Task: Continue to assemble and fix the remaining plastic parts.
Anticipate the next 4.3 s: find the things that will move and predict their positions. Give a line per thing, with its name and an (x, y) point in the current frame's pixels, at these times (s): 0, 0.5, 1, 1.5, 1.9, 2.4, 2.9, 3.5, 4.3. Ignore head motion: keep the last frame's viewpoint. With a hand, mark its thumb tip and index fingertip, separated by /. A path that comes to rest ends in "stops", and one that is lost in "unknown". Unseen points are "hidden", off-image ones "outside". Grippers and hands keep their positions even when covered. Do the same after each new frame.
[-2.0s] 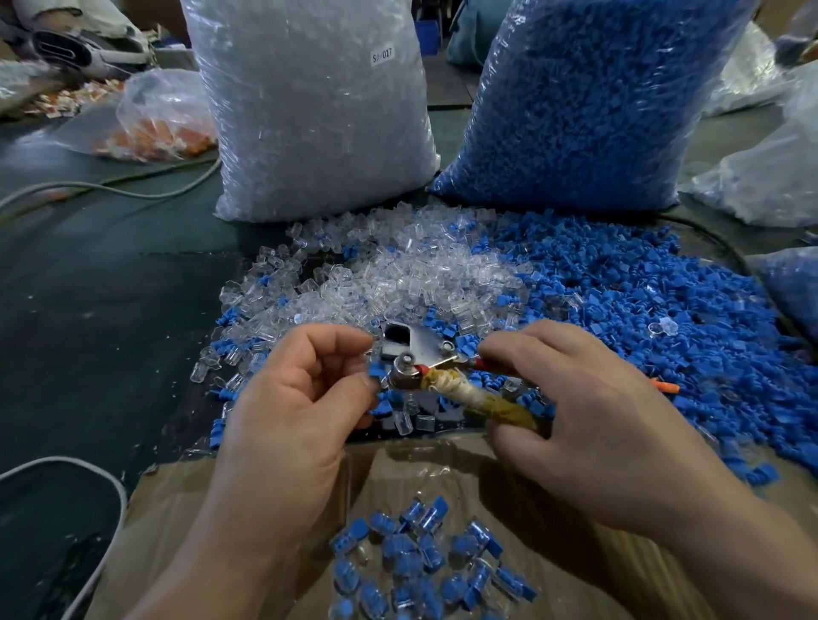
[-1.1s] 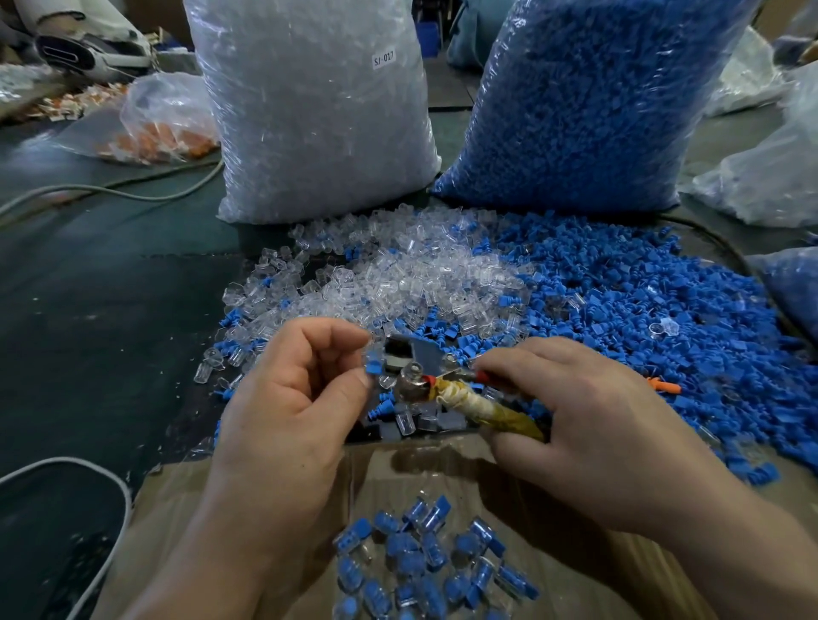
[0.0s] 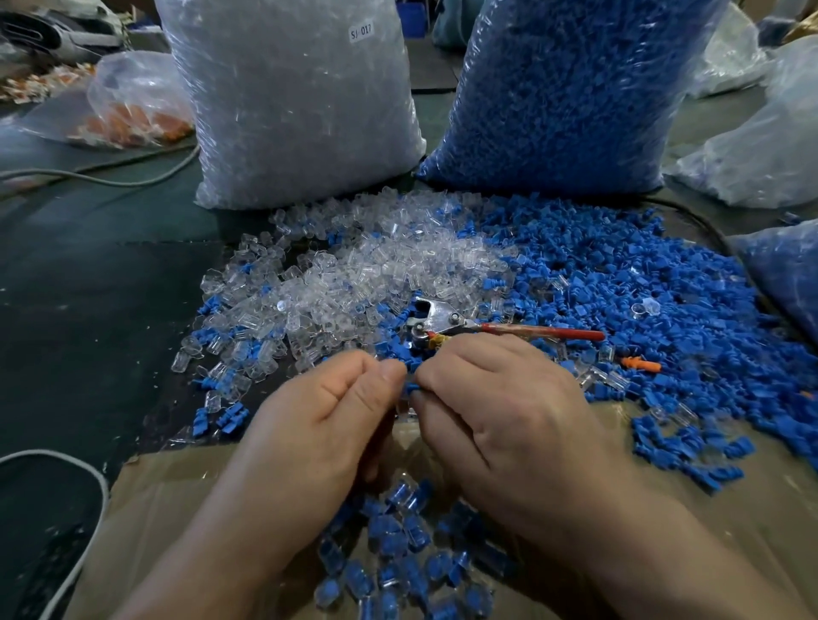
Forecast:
blue and clear plastic assembly: (409, 381) (365, 465) hidden hidden hidden hidden hidden hidden hidden
small blue plastic part: hidden (368, 393) (367, 393) (375, 372) (376, 360) (392, 366) (407, 373) (402, 372) (390, 386)
small clear plastic cap: hidden (409, 410) (403, 400) (418, 376) (424, 359) (408, 379) (409, 382) (408, 385) (406, 388)
left hand: (396, 360)/(398, 403) (368, 420)/(370, 438) (380, 396)/(370, 381) (377, 388)/(378, 352) (386, 378)/(372, 350) (381, 381)/(383, 371) (411, 375)/(399, 373) (404, 396)/(411, 381) (396, 388)/(384, 386)
right hand: (413, 386)/(430, 409) (410, 409)/(425, 389) (383, 391)/(408, 388) (412, 376)/(415, 360) (421, 354)/(413, 369) (405, 376)/(398, 388) (407, 364)/(408, 381) (403, 371)/(403, 374) (397, 389)/(382, 362)

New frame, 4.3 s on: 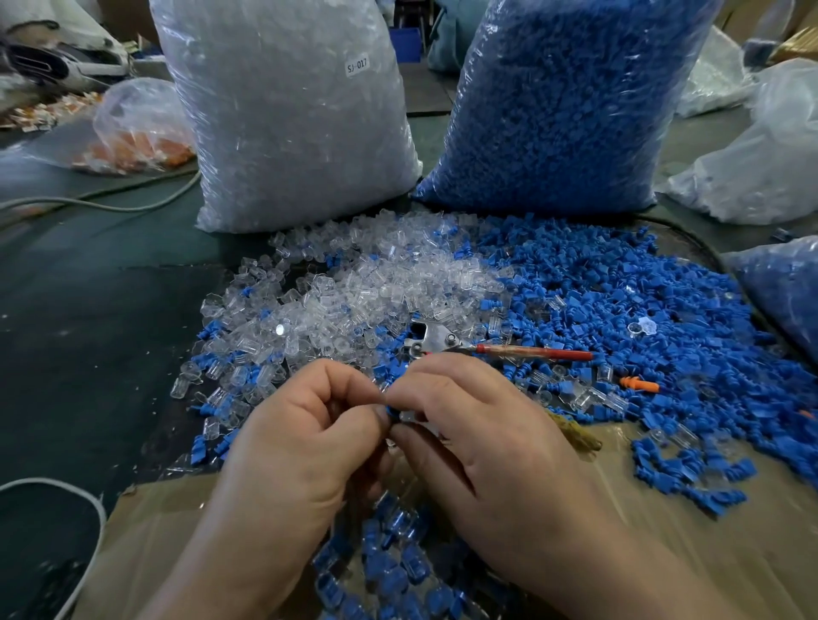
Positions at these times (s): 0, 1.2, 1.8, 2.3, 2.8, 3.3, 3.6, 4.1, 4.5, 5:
pliers with red and taped yellow handles: (460, 348) (492, 302) (433, 382) (436, 391) (460, 366) (459, 350) stops
small blue plastic part: (391, 413) (363, 380) (346, 366) (352, 373) (342, 372) (401, 410) (414, 408) (417, 417) (383, 499) hidden
left hand: (398, 414)/(386, 413) (353, 402)/(358, 382) (341, 373)/(345, 371) (352, 389)/(357, 372) (335, 386)/(341, 383) (392, 413)/(392, 393) (409, 411)/(408, 394) (424, 437)/(427, 409) (375, 462)/(378, 453) (387, 425)/(403, 381)
right hand: (398, 418)/(383, 389) (512, 355)/(514, 294) (479, 434)/(439, 354) (465, 443)/(434, 374) (475, 407)/(475, 345) (401, 419)/(426, 417) (416, 411)/(439, 435) (426, 429)/(436, 479) (408, 447)/(439, 446) (368, 435)/(400, 409)

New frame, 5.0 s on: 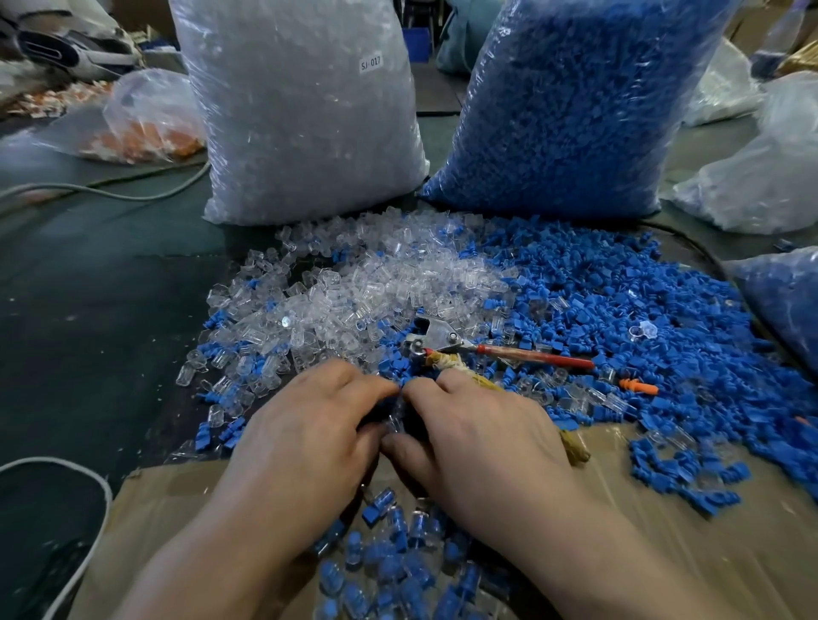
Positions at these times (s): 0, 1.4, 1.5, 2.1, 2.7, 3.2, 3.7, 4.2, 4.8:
pliers with red and taped yellow handles: (460, 355) (460, 355) (460, 355) (460, 355) (472, 356) (454, 357) (444, 382) (464, 361) (471, 351)
small blue plastic part: hidden (412, 397) (415, 395) (413, 400) (387, 374) (370, 357) (355, 363) (335, 359) (412, 404)
small clear plastic cap: hidden (405, 391) (405, 404) (412, 409) hidden hidden hidden hidden hidden
left hand: (390, 419)/(407, 377) (403, 409)/(406, 384) (406, 392)/(408, 382) (418, 424)/(410, 391) (377, 393)/(377, 367) (360, 373)/(357, 354) (349, 384)/(357, 360) (333, 372)/(330, 357) (411, 414)/(416, 397)
right hand: (372, 428)/(404, 403) (406, 409)/(408, 387) (417, 411)/(415, 393) (416, 409)/(409, 395) (467, 392)/(495, 334) (469, 402)/(460, 340) (456, 423)/(445, 365) (462, 400)/(479, 344) (418, 397)/(432, 411)

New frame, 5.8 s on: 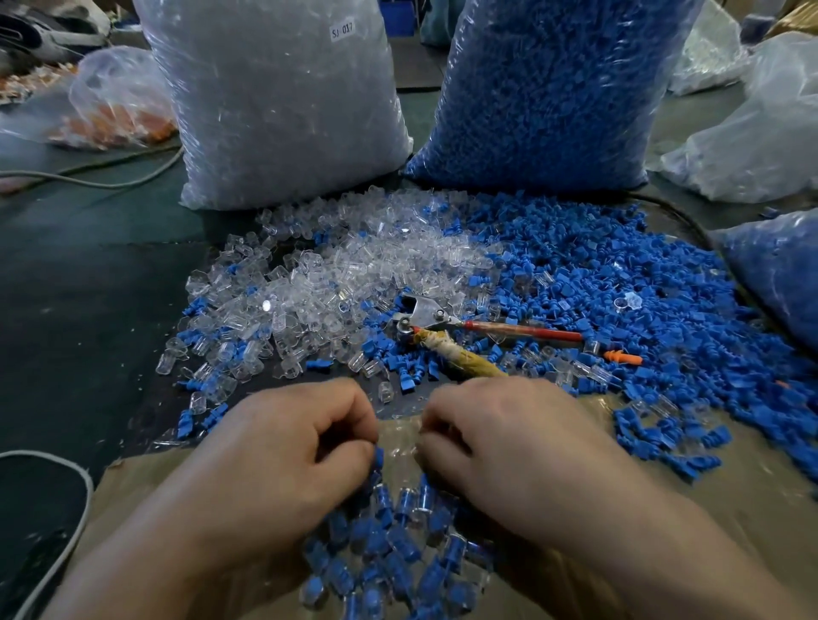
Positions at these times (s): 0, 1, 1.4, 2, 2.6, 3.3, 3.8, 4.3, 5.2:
pliers with red and taped yellow handles: (455, 336) (455, 336) (455, 336) (455, 336) (455, 336) (436, 326) (453, 333) (408, 346) (432, 345)
small blue plastic part: (377, 458) (391, 489) stops
small blue plastic part: hidden (399, 385) (403, 374) (401, 369) (391, 375) (377, 379) (368, 371) (325, 338) (310, 331)
small clear plastic cap: hidden hidden (365, 360) (376, 358) (383, 387) hidden hidden hidden hidden
left hand: (380, 441)/(381, 431) (392, 403)/(385, 395) (365, 374)/(363, 356) (366, 366)/(382, 364) (376, 385)/(381, 375) (372, 388)/(369, 366) (358, 379)/(360, 368) (318, 349)/(323, 337) (299, 345)/(300, 330)
right hand: (401, 422)/(427, 427) (384, 383)/(402, 371) (394, 367)/(407, 371) (399, 377)/(402, 365) (393, 385)/(395, 387) (424, 371)/(433, 291) (449, 366)/(472, 318) (423, 389)/(415, 326) (432, 386)/(434, 335)

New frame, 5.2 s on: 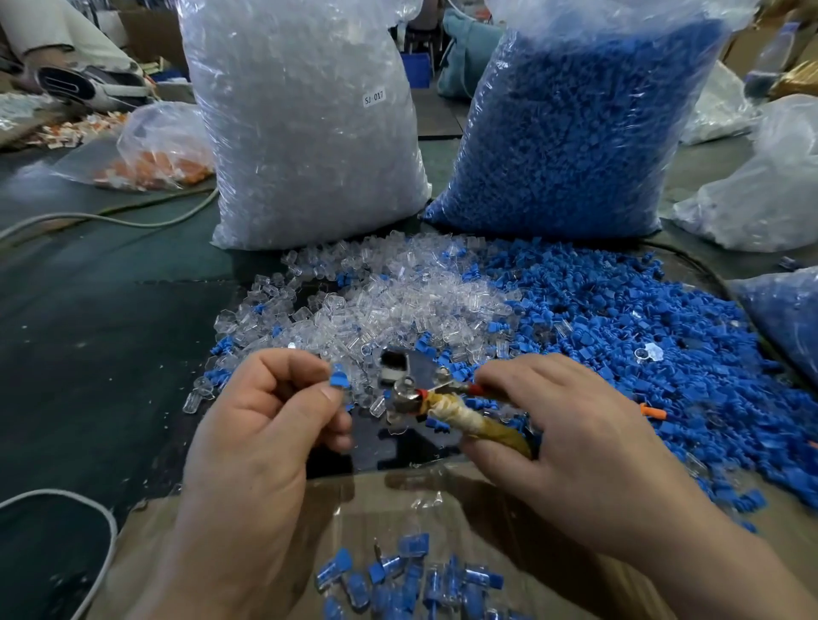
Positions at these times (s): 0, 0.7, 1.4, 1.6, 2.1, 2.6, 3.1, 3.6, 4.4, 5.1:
pliers with red and taped yellow handles: (460, 401) (479, 376) stops
small blue plastic part: (339, 380) (423, 430) (409, 462) (404, 499) (414, 539) stops
small clear plastic cap: hidden hidden hidden hidden hidden hidden (387, 418) (380, 417) (393, 415) (412, 435)
left hand: (330, 395)/(333, 382) (414, 442)/(423, 415) (405, 477)/(403, 461) (404, 491)/(407, 475) (400, 450)/(418, 392) (409, 445)/(407, 422) (402, 425)/(382, 413) (387, 440)/(382, 403) (382, 421)/(389, 412) (414, 434)/(417, 423)
right hand: (459, 442)/(458, 387) (425, 429)/(441, 443) (438, 442)/(473, 496) (446, 431)/(462, 414) (414, 431)/(429, 411) (425, 429)/(448, 422) (462, 424)/(453, 431) (429, 426)/(428, 417) (439, 425)/(428, 403) (417, 430)/(407, 426)

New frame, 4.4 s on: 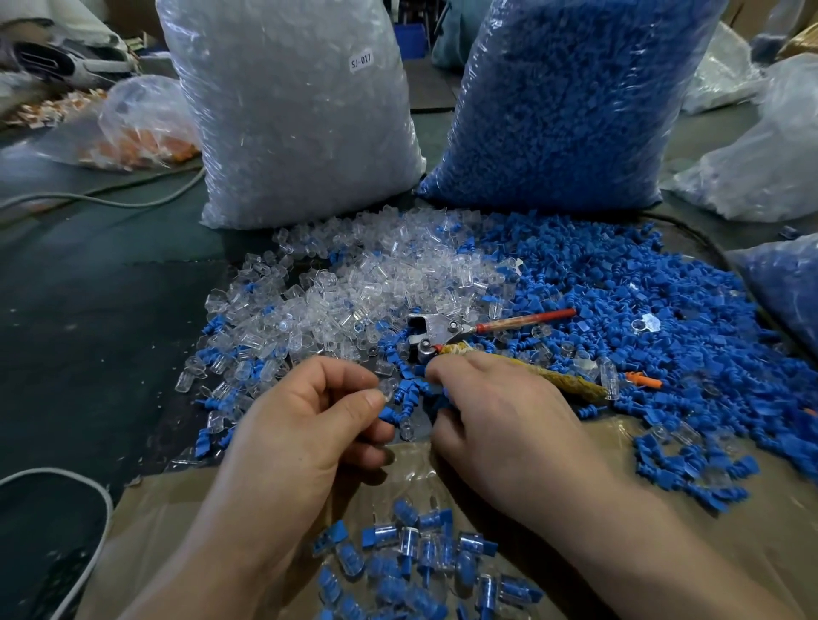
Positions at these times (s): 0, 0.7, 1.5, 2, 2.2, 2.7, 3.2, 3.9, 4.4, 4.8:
pliers with red and taped yellow handles: (470, 340) (470, 340) (465, 356) (481, 304) (452, 346) (443, 390) (445, 393) (474, 357) stops
small clear plastic cap: (385, 389) (403, 407) hidden hidden hidden hidden hidden hidden hidden hidden
small blue plastic part: hidden (404, 397) (389, 395) (370, 375) (366, 368) (365, 373) (364, 373) (418, 398) (426, 423) (418, 519)
left hand: (374, 395)/(380, 386) (405, 406)/(408, 395) (385, 408)/(389, 394) (371, 393)/(368, 372) (356, 382)/(357, 365) (354, 400)/(362, 376) (359, 396)/(359, 378) (417, 400)/(417, 385) (429, 429)/(425, 409) (405, 505)/(406, 495)
right hand: (431, 398)/(420, 377) (408, 402)/(397, 398) (459, 386)/(481, 320) (477, 332)/(490, 293) (457, 380)/(460, 319) (448, 424)/(444, 361) (444, 426)/(449, 386) (424, 398)/(437, 415) (430, 426)/(443, 472) (404, 459)/(436, 448)

